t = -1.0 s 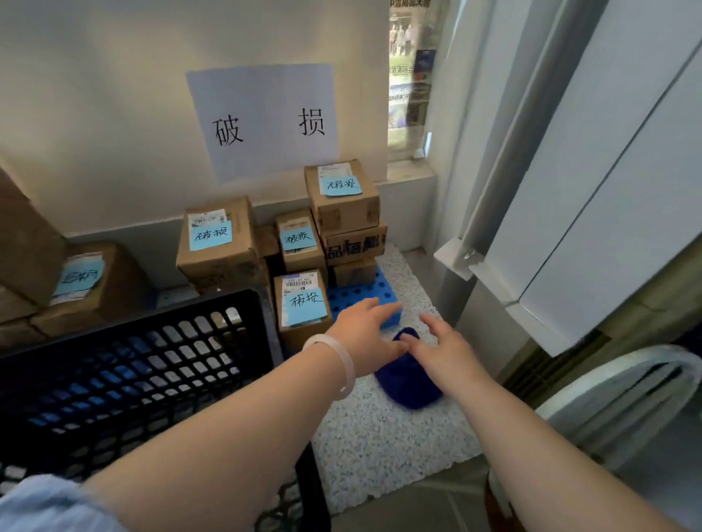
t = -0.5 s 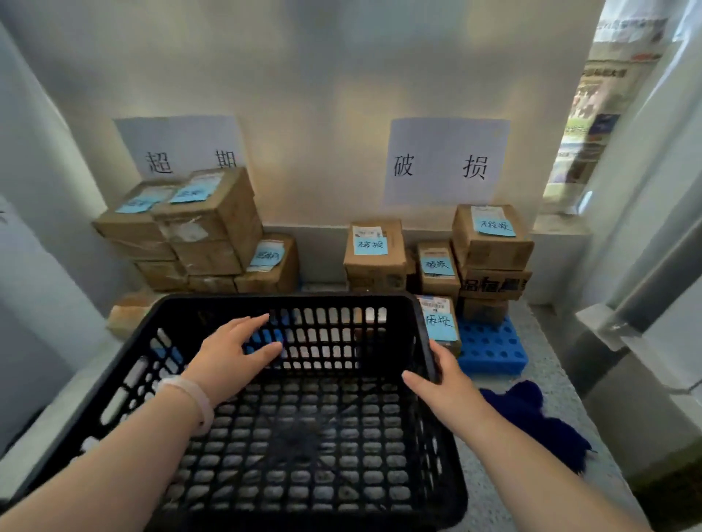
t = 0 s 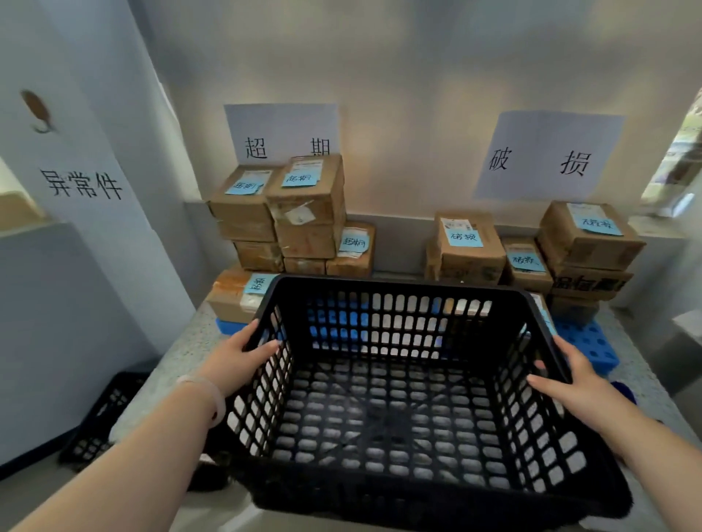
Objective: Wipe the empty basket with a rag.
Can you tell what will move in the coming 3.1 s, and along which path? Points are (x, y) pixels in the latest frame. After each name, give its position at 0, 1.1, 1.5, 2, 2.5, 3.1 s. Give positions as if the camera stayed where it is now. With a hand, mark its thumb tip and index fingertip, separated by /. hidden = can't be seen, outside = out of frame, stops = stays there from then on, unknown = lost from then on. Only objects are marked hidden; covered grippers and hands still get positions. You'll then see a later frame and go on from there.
black plastic basket: (395, 400) outside outside outside outside (62, 389)
left hand: (280, 343)/(261, 321) outside outside outside outside outside
right hand: (526, 380)/(553, 338) (248, 502)/(243, 480) (46, 488)/(96, 433) outside/(11, 388) (8, 356)/(62, 334) (116, 346)/(127, 359)

